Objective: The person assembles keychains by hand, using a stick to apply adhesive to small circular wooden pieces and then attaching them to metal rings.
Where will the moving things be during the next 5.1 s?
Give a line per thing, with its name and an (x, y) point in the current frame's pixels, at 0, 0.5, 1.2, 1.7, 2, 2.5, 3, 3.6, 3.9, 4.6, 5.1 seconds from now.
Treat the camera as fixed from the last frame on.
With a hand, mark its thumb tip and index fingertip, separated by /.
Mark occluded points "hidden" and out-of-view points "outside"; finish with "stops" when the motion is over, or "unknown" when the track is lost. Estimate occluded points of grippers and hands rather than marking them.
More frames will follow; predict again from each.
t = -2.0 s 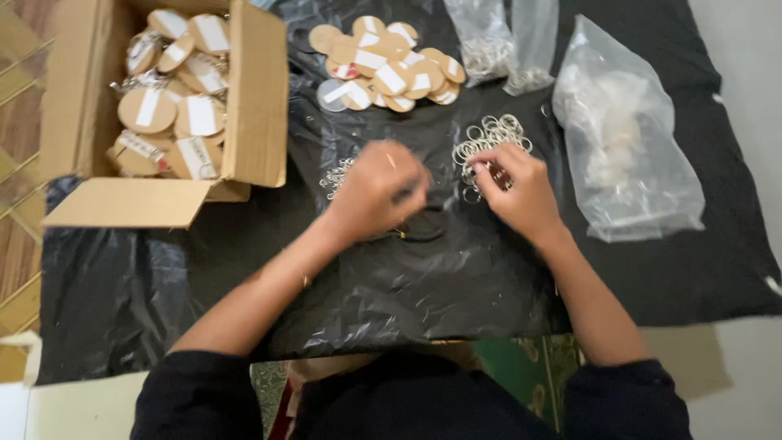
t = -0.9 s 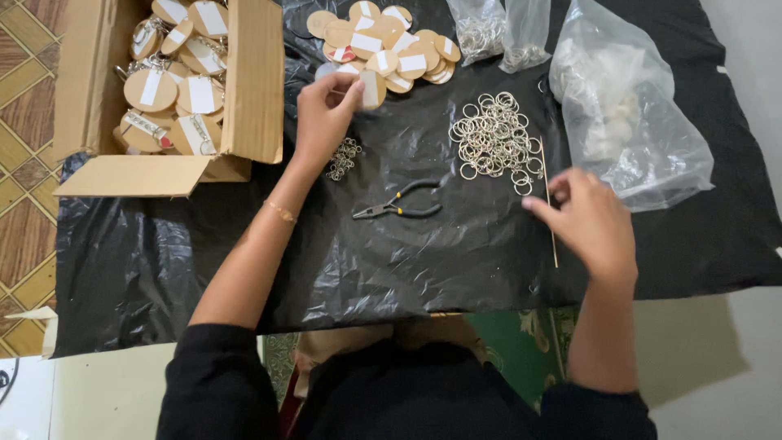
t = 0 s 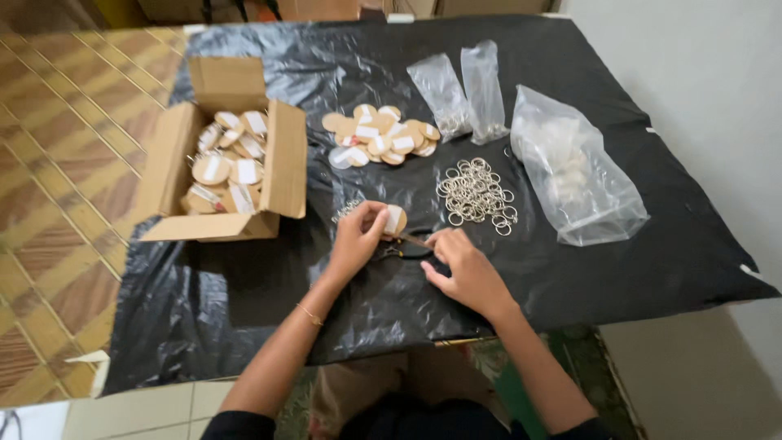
thin wooden stick: (422, 243) (409, 278) (434, 220) (447, 227) (452, 246) (448, 250) (449, 251) (442, 258) (448, 270) (458, 247) (456, 211)
round wooden disc with white label: (392, 220) (393, 220) (392, 211) (392, 206) (394, 207) (396, 211) (397, 211) (407, 221) (410, 225) (401, 216) (401, 216)
left hand: (385, 213)/(388, 207) (389, 211)/(390, 203) (401, 214)/(397, 204) (395, 205)/(394, 196) (399, 205)/(398, 197) (401, 206)/(400, 199) (401, 208)/(399, 200) (406, 224)/(415, 213) (410, 223)/(416, 216) (385, 164)/(381, 139) (377, 155)/(383, 144)
right hand: (427, 265)/(444, 265) (416, 297)/(443, 296) (430, 223)/(408, 209) (440, 212)/(421, 203) (419, 223)/(415, 220) (419, 225)/(408, 210) (420, 226)/(409, 218) (413, 221)/(414, 219) (420, 228)/(418, 226) (430, 217)/(424, 219) (432, 183)/(426, 172)

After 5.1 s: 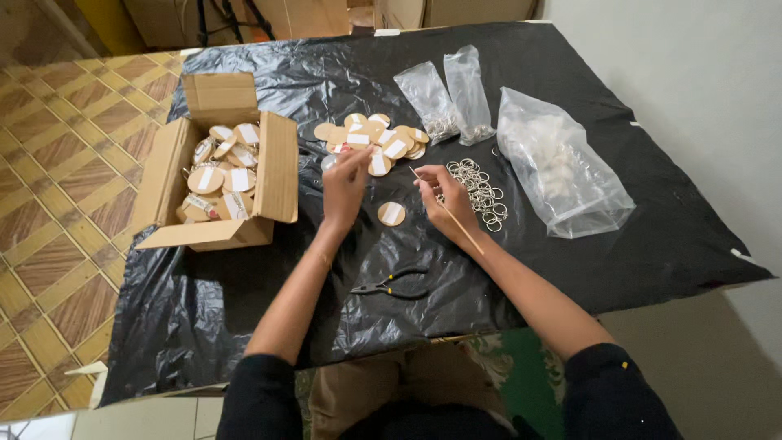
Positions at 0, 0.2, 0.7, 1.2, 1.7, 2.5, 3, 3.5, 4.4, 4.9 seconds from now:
thin wooden stick: (447, 211) (447, 203) (449, 217) (443, 215) (445, 218) (454, 220) (465, 216) (465, 210) (456, 211) (453, 222)
round wooden disc with white label: (379, 164) (379, 162) (390, 176) (391, 177) (393, 178) (407, 186) (396, 196) (400, 210) stops
round wooden disc with white label: hidden hidden (375, 161) (375, 161) (375, 161) (375, 161) (375, 161) (379, 165) (401, 189) (400, 189)
left hand: (369, 157)/(375, 146) (378, 179)/(379, 156) (391, 180)/(381, 163) (392, 179)/(384, 169) (395, 181)/(388, 169) (410, 193)/(409, 181) (404, 199)/(399, 177) (383, 177)/(367, 164) (402, 191)/(401, 187) (397, 194)/(399, 184)
right hand: (423, 183)/(417, 173) (419, 179)/(408, 182) (420, 187)/(407, 179) (414, 190)/(407, 179) (417, 189)/(411, 179) (420, 187)/(428, 189) (423, 191)/(432, 195) (423, 191)/(430, 193) (411, 190)/(419, 192) (408, 194)/(414, 196)

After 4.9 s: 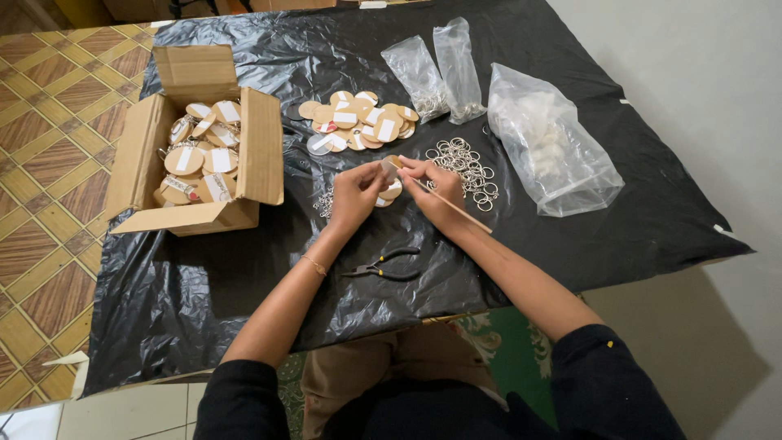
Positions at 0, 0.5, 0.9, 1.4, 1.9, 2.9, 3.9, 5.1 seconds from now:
thin wooden stick: (445, 200) (432, 202) (437, 217) (445, 206) (445, 202) (442, 207) (442, 204) (437, 199)
round wooden disc with white label: (390, 167) (394, 175) (389, 181) stops
round wooden disc with white label: (386, 128) (386, 128) (386, 128) (390, 127) (390, 147) (384, 173) stops
left hand: (386, 174)/(389, 163) (396, 178)/(399, 173) (388, 174)/(388, 161) (390, 140)/(374, 135) (390, 157)/(387, 158) (390, 167)/(390, 160) (388, 173)/(386, 165) (385, 180)/(386, 171)

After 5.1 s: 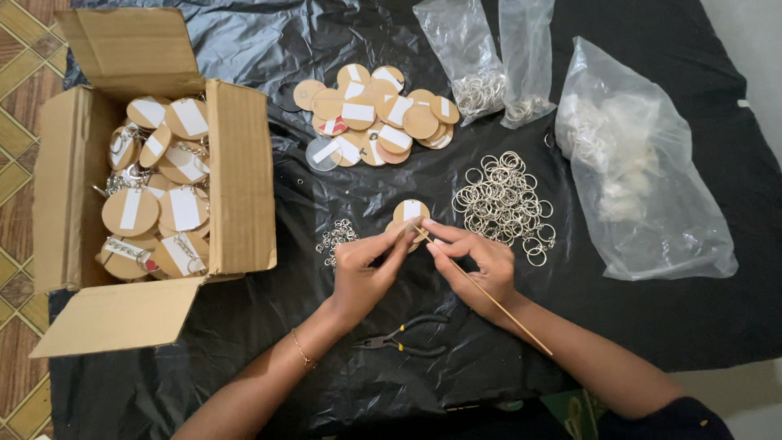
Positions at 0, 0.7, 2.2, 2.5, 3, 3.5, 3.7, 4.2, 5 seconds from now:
thin wooden stick: (484, 292) (482, 299) (505, 279) (504, 272) (502, 276) (496, 278) (496, 281) (497, 289) (501, 297)
round wooden disc with white label: (393, 139) (393, 139) (402, 192) (406, 211) (416, 220) (419, 226) (419, 226) (425, 236) (404, 211)
left hand: (409, 238)/(413, 229) (418, 247)/(425, 238) (414, 204)/(401, 185) (409, 217)/(400, 206) (415, 226)/(411, 221) (420, 231)/(410, 243) (419, 231)/(409, 246) (425, 244)/(434, 240) (390, 185)/(397, 153)
right hand: (427, 244)/(434, 250) (430, 247)/(436, 256) (444, 233)/(455, 240) (441, 230)/(451, 235) (444, 231)/(455, 237) (435, 236)/(448, 242) (436, 235)/(447, 243) (437, 241)/(447, 249) (436, 251)/(449, 259)

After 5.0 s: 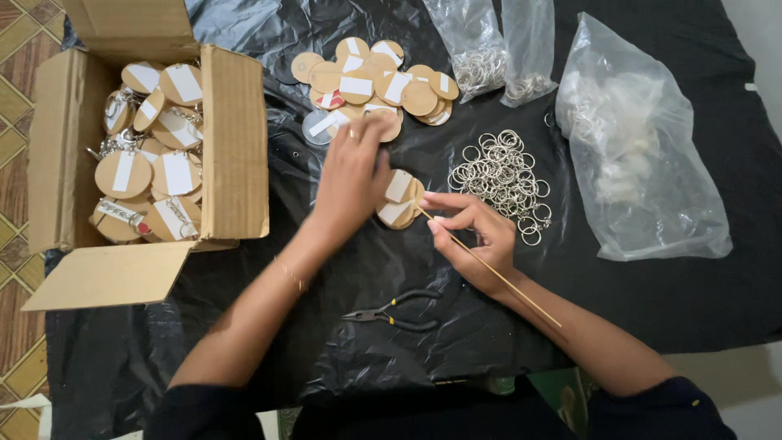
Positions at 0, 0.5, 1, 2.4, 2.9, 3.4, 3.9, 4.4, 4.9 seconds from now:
thin wooden stick: (489, 266) (496, 261) (489, 260) (488, 273) (487, 269) (481, 293) (493, 274) (492, 274) (487, 251)
round disc with red print and white label: (385, 125) (379, 122) (418, 193) (417, 202) (422, 207) (417, 206) (399, 180) stops
round disc with black marks and white label: hidden hidden (371, 122) (371, 122) (371, 122) (371, 122) (371, 122) (365, 124) (388, 156)
left hand: (384, 157)/(392, 124) (374, 130)/(388, 109) (422, 200)/(413, 190) (409, 213)/(411, 199) (419, 224)/(422, 210) (411, 203)/(411, 198) (400, 158)/(387, 132) (388, 137)/(367, 107) (395, 144)/(393, 127)
right hand: (426, 220)/(439, 229) (438, 211)/(450, 221) (434, 213)/(445, 218) (430, 221)/(441, 235) (430, 215)/(435, 224) (425, 233)/(441, 242) (435, 219)/(455, 233) (433, 219)/(448, 232) (421, 213)/(430, 216)

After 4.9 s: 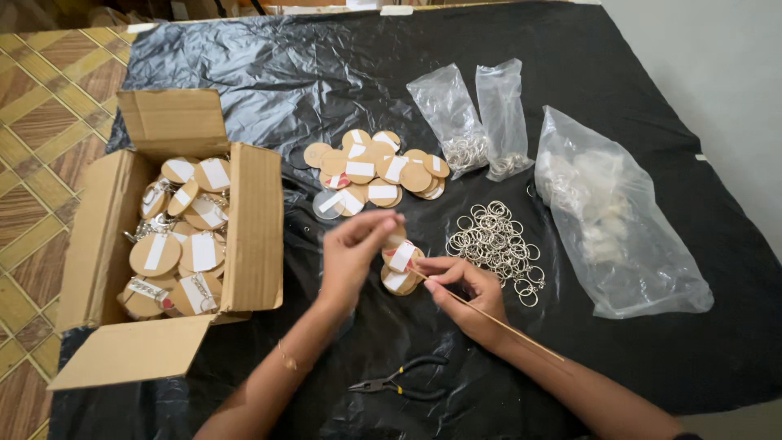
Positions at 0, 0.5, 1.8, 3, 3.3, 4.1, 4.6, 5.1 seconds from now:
thin wooden stick: (487, 315) (511, 295) (500, 314) (496, 314) (499, 311) (500, 315) (505, 302) (504, 307)
round disc with black marks and white label: (391, 231) (417, 263) (432, 265) (411, 263) (410, 260) (402, 253) (402, 253) hidden
round wooden disc with white label: (384, 192) (384, 192) (384, 192) (384, 192) (384, 192) (384, 198) (396, 230) (415, 252)
left hand: (397, 221)/(395, 207) (424, 264)/(420, 243) (430, 279)/(435, 270) (418, 263)/(412, 254) (420, 258)/(409, 250) (391, 210)/(371, 188) (403, 229)/(397, 208) (423, 252)/(416, 242)
right hand: (424, 282)/(432, 284) (445, 269)/(453, 272) (439, 269)/(446, 276) (437, 269)/(446, 276) (439, 267)/(449, 274) (437, 273)/(447, 278) (451, 262)/(458, 267) (444, 264)/(453, 270)

